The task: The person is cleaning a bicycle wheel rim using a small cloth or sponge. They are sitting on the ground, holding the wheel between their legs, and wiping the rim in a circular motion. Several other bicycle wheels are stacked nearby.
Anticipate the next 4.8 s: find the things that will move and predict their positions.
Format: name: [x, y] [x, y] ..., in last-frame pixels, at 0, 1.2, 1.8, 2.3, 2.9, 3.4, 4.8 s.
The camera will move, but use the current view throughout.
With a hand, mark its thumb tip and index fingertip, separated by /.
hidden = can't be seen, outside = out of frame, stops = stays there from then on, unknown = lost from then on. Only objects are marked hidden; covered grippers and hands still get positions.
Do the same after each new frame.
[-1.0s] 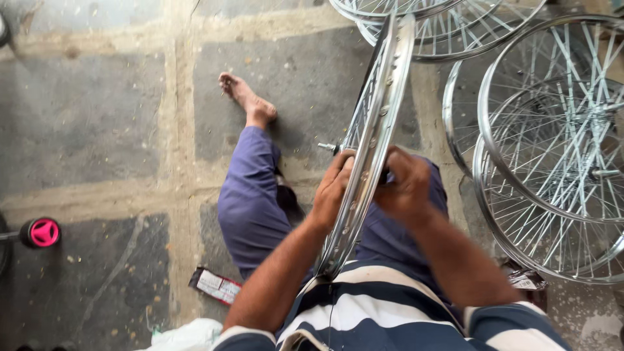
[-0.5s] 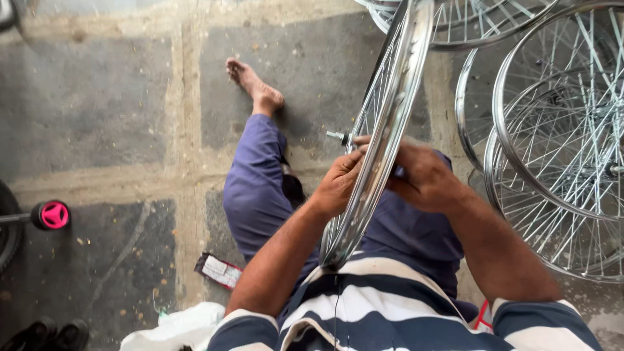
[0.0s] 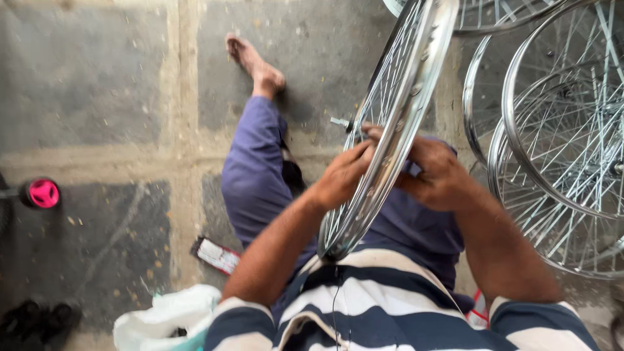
chrome spoked bicycle wheel: [388, 127] [375, 133] [387, 129] [390, 115] [380, 128] [390, 120] [360, 95]
small round metal spoke wrench: hidden [398, 162] hidden hidden [405, 132] hidden [435, 94]
left hand: [370, 148]/[390, 143] [354, 136]/[377, 133] [380, 153]/[395, 142] [367, 139]/[380, 133] [388, 184]/[368, 104] [379, 203]/[355, 135] [397, 74]/[377, 84]
right hand: [388, 180]/[386, 139] [372, 150]/[395, 147] [404, 168]/[389, 132] [381, 148]/[403, 140] [416, 143]/[419, 128] [394, 151]/[387, 116] [454, 99]/[443, 98]

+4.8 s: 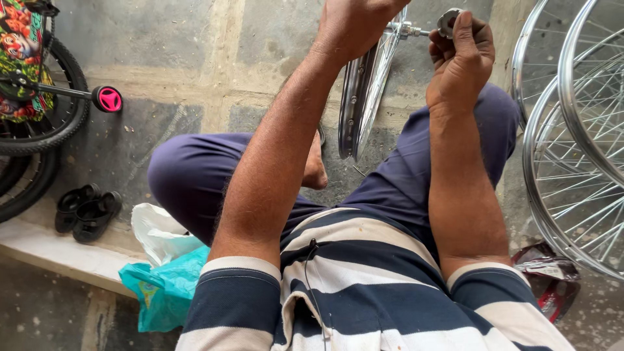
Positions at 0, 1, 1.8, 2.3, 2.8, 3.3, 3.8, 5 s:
chrome spoked bicycle wheel: [375, 34] [396, 54] [417, 36] [400, 46] [396, 52] [393, 57] [393, 57] [388, 63]
left hand: outside/[387, 11] [354, 9]/[356, 9] [367, 35]/[371, 44] [360, 42]/[363, 55] [358, 49]/[361, 60] [355, 51]/[358, 61] [354, 51]/[359, 60] [355, 60]/[359, 70]
right hand: [469, 25]/[460, 29] [447, 38]/[449, 38] [425, 17]/[408, 21] [419, 13]/[403, 15] [417, 34]/[406, 34] [415, 52]/[410, 55] [413, 51]/[407, 54] [403, 38]/[418, 48]

